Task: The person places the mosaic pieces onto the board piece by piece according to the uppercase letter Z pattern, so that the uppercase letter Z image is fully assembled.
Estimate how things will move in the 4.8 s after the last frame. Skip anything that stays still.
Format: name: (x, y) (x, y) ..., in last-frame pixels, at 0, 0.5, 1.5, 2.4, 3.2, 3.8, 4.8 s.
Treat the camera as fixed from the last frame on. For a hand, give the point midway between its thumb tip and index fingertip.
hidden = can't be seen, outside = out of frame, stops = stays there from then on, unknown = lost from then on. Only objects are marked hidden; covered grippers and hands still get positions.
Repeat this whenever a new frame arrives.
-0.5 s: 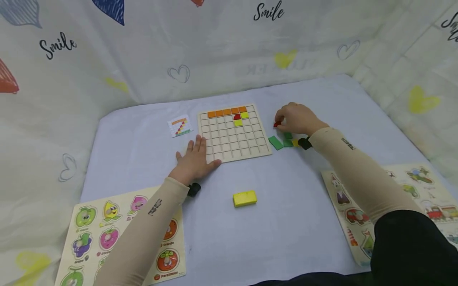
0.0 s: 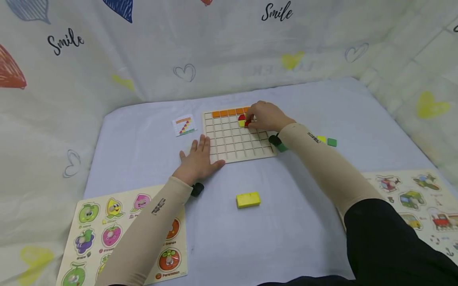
red quarter-circle tile: (247, 124) (235, 124) stops
yellow square tile: hidden hidden hidden (303, 145) (287, 138) (247, 133) (238, 131)
right hand: (254, 124) (240, 126) (261, 128) (310, 147) (294, 139) (253, 134) (251, 132)

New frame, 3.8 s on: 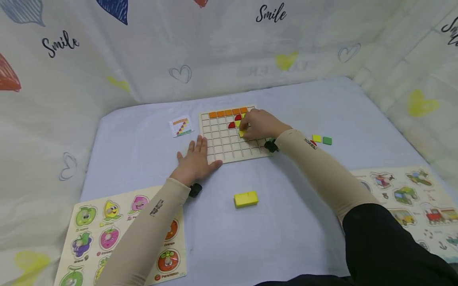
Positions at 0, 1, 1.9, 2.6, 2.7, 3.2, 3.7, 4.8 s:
yellow square tile: (243, 133) (233, 131) stops
red quarter-circle tile: (306, 145) (306, 145) hidden (304, 139) (303, 138) (291, 134) (249, 129) (225, 134)
right hand: (249, 134) (247, 132) (308, 144) (308, 140) (309, 141) (298, 136) (255, 132) (234, 133)

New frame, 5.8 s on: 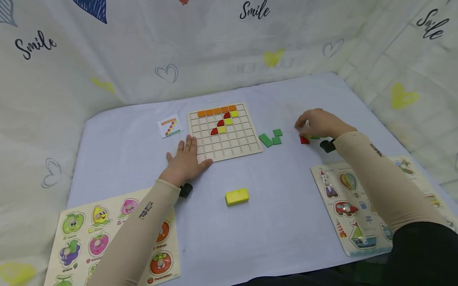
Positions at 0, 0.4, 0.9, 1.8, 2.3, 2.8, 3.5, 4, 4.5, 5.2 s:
yellow square tile: (309, 134) (311, 134) (306, 133) (237, 134) (216, 136) stops
red quarter-circle tile: (304, 141) (304, 141) (304, 141) (304, 141) (304, 141) (304, 141) hidden hidden (307, 138) (293, 135)
right hand: (304, 131) (313, 136) (309, 134) (241, 135) (220, 138) (218, 139) (267, 136) (299, 138) (315, 141) (299, 137)

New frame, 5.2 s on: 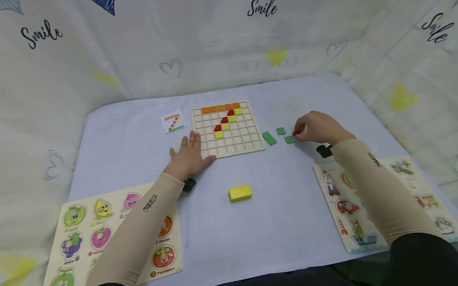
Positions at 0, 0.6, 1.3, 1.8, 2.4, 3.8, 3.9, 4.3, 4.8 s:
red quarter-circle tile: (296, 133) (244, 131) (209, 136) stops
green square tile: (267, 136) (267, 136) (267, 136) (267, 136) (267, 136) (241, 137) (234, 138) (211, 144) (209, 145)
right hand: (302, 136) (250, 133) (215, 138) (220, 135) (263, 135) (247, 137) (239, 139) (217, 144) (215, 144)

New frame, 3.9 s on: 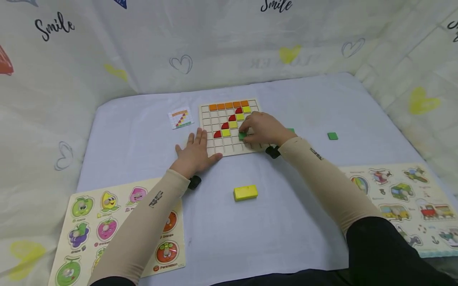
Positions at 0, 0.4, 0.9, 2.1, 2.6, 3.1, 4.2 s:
green square tile: (243, 137) (220, 142) stops
green square tile: (280, 142) (280, 142) (280, 142) (282, 143) (270, 141) (239, 140) (228, 141)
right hand: (248, 137) (226, 142) (224, 142) (287, 146) (276, 142) (245, 142) (246, 137)

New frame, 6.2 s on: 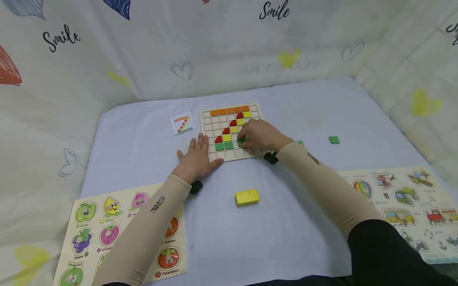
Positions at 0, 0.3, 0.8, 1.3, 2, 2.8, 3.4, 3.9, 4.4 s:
green square tile: (300, 143) (300, 143) hidden hidden (294, 143) (250, 141) stops
right hand: (246, 144) (241, 146) (257, 144) (292, 146) (300, 146) (255, 145) (253, 144) (286, 139) unknown

